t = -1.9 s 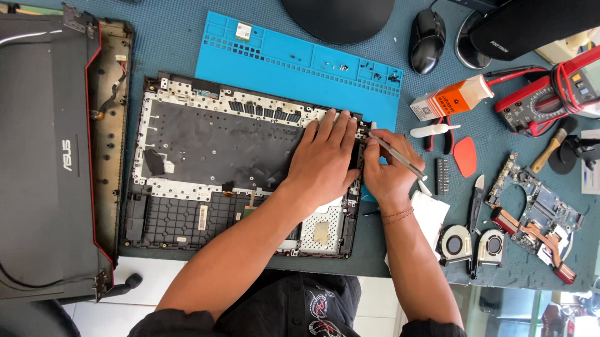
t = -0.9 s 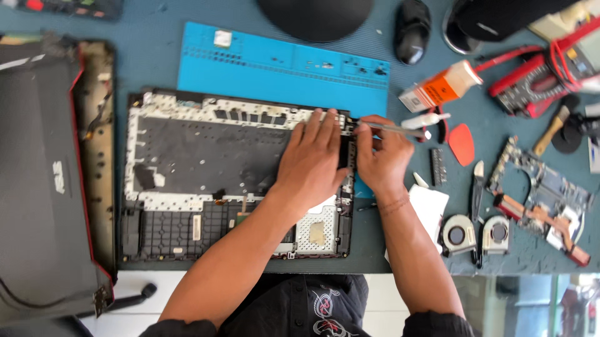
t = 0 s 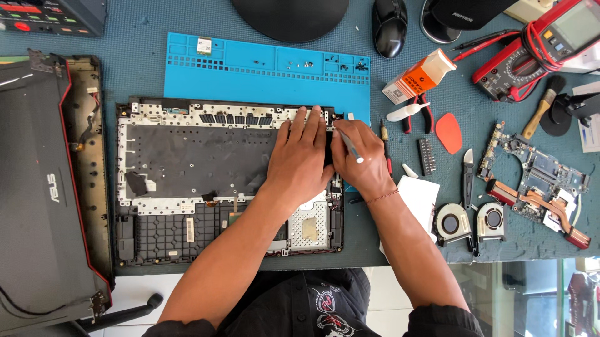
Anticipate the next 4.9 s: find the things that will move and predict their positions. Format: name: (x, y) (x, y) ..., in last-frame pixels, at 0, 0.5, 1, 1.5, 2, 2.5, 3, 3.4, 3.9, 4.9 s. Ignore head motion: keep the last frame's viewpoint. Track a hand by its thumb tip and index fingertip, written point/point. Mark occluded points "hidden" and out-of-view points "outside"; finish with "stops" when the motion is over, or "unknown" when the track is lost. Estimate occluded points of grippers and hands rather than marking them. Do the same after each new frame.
silver craft knife: (349, 144) (350, 144) (394, 138) (350, 131) (349, 130) (355, 144) (320, 112) (324, 122) (319, 123) (318, 123)
metal tweezers: hidden hidden (356, 145) hidden hidden hidden (356, 137) (387, 119) (381, 122) (388, 112)
left hand: (331, 168)/(322, 122) (332, 169)/(323, 122) (337, 166)/(323, 123) (335, 167)/(324, 122) (334, 169)/(325, 122) (362, 160)/(375, 148) (326, 127)/(335, 117) (328, 141)/(335, 129) (321, 143)/(331, 128) (325, 143)/(330, 127)
right hand: (335, 131)/(333, 125) (336, 130)/(333, 125) (364, 121)/(363, 118) (342, 122)/(339, 112) (345, 121)/(339, 110) (355, 139)/(353, 120) (352, 156)/(356, 157) (359, 122)/(371, 107) (358, 122)/(364, 117) (360, 112)/(363, 108)

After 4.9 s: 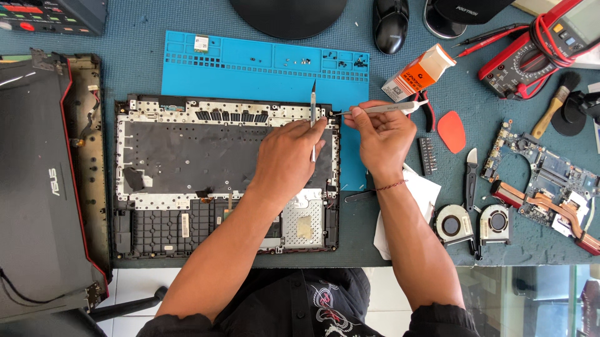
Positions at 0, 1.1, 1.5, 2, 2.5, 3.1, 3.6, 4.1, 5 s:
silver craft knife: (313, 121) (314, 120) (322, 120) (342, 142) (395, 133) (381, 135) (376, 136) (384, 140) (356, 171)
metal tweezers: (380, 110) (397, 113) (378, 120) (414, 127) (414, 127) (414, 127) (414, 127) (414, 127) (374, 141)
left hand: (319, 141)/(325, 124) (321, 143)/(326, 124) (333, 139)/(336, 118) (352, 154)/(364, 128) (346, 154)/(334, 131) (348, 155)/(334, 123) (343, 159)/(330, 130) (342, 144)/(341, 141) (361, 211)/(353, 212)
right hand: (356, 109)/(358, 105) (377, 118)/(378, 111) (364, 137)/(372, 129) (359, 133)/(363, 110) (377, 124)/(372, 115) (369, 126)/(361, 120) (361, 127)/(359, 122) (387, 131)/(384, 119) (362, 153)/(372, 151)

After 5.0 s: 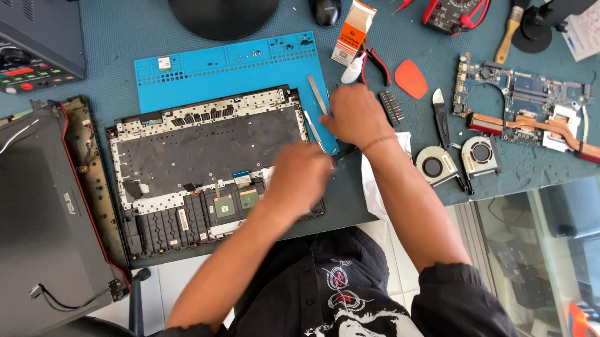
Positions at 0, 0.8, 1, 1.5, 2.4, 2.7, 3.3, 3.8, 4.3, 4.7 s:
metal tweezers: (319, 98) (398, 87) (403, 95) (414, 106) (392, 150) (394, 149) (387, 147) (383, 149) (358, 147) (388, 130)
white tissue sheet: (379, 182) (369, 163) (359, 161) (354, 156) (357, 162) (358, 161) (359, 166) (357, 164) (351, 164) (362, 162)
left hand: (329, 167)/(324, 170) (358, 183)/(359, 187) (334, 177)/(342, 179) (366, 203)/(357, 183) (346, 170)/(352, 163) (351, 184)/(356, 156) (343, 162)/(349, 166) (313, 145)/(319, 139) (301, 140)/(306, 132) (326, 158)/(328, 151)
right hand: (324, 118)/(334, 114) (364, 111)/(376, 94) (374, 114)/(377, 105) (403, 119)/(395, 120) (382, 162)/(376, 159) (384, 158)/(378, 155) (375, 159)/(374, 155) (376, 164)/(378, 163) (353, 163)/(349, 162) (384, 144)/(374, 145)

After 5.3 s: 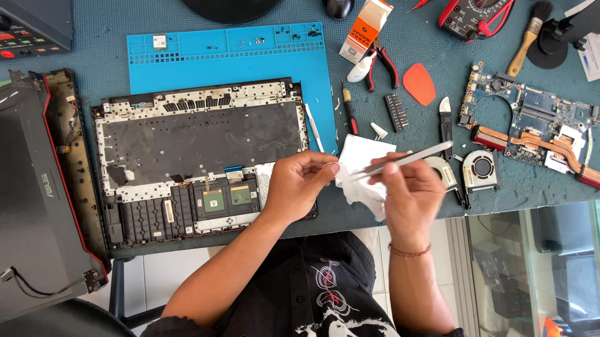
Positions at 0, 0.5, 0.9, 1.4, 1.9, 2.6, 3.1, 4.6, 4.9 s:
metal tweezers: (401, 161) (377, 167) (376, 164) (383, 165) (380, 166) (374, 164) hidden (408, 152) (423, 150)
white tissue sheet: (365, 175) (361, 180) (360, 180) (360, 176) (358, 179) (361, 175) (359, 177) (360, 188) (360, 188)
left hand: (336, 168)/(336, 159) (338, 171)/(338, 161) (332, 163)/(331, 151) (326, 159)/(324, 150) (337, 168)/(335, 158) (337, 185)/(343, 170) (327, 162)/(329, 155) (336, 165)/(339, 158) (339, 165)/(347, 159)
right hand: (388, 165)/(388, 159) (365, 173)/(364, 167) (362, 169)/(361, 167) (379, 163)/(376, 161) (366, 167)/(361, 167) (347, 172)/(351, 178) (365, 182)/(372, 166) (372, 157)/(373, 158) (388, 154)/(387, 154)

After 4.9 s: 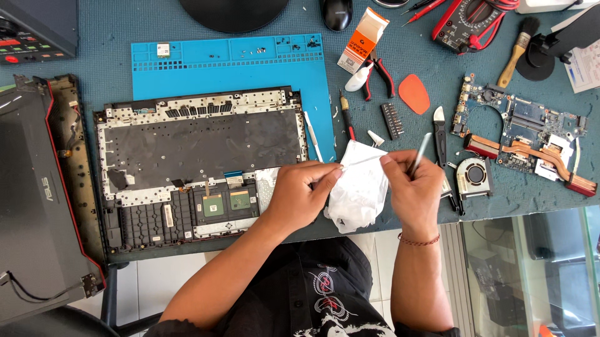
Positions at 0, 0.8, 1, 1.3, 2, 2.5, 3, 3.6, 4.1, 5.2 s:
metal tweezers: (419, 156) (386, 158) (384, 162) (380, 161) (379, 164) (370, 164) (324, 155) (343, 141) (359, 83) (334, 109)
small strip of white tissue: (362, 161) (348, 164) (352, 168) (343, 166) (342, 165) (337, 166) (298, 151) (289, 137) (288, 113) (301, 116)
left hand: (338, 170)/(346, 164) (348, 170)/(352, 146) (353, 169)/(356, 165) (336, 163)/(340, 159) (332, 161)/(334, 152) (333, 164)/(335, 155) (282, 148)/(288, 143) (283, 136)/(286, 131) (281, 109)/(286, 104) (296, 123)/(297, 111)
right hand: (386, 159)/(385, 160) (356, 166)/(357, 164) (355, 170)/(356, 170) (351, 171)/(351, 171) (352, 176)/(352, 175) (343, 174)/(343, 169) (321, 169)/(324, 172) (343, 153)/(353, 156) (339, 81)/(319, 100) (313, 127)/(310, 111)

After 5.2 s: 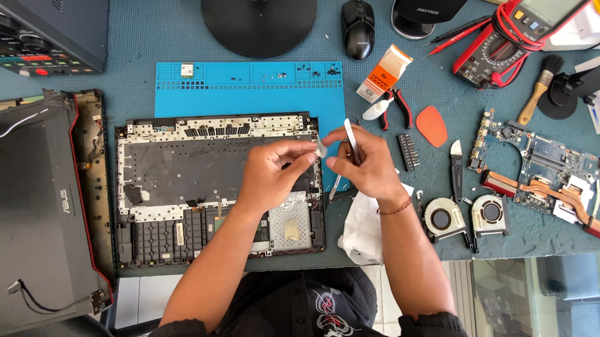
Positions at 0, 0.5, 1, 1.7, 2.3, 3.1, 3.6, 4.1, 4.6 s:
metal tweezers: (352, 143) (349, 150) (345, 149) (343, 148) (340, 148) (342, 146) (346, 145) stops
left hand: (315, 157)/(316, 144) (314, 154)/(315, 142) (315, 163)/(318, 156) (318, 163)/(320, 158) (318, 161)/(319, 157) (322, 168)/(327, 145) (316, 158)/(320, 155) (313, 156)/(314, 154) (312, 161)/(317, 147)
right hand: (330, 159)/(329, 143) (324, 166)/(323, 154) (327, 160)/(325, 157) (330, 160)/(327, 163) (328, 160)/(326, 163) (331, 159)/(328, 162) (334, 157)/(332, 160) stops

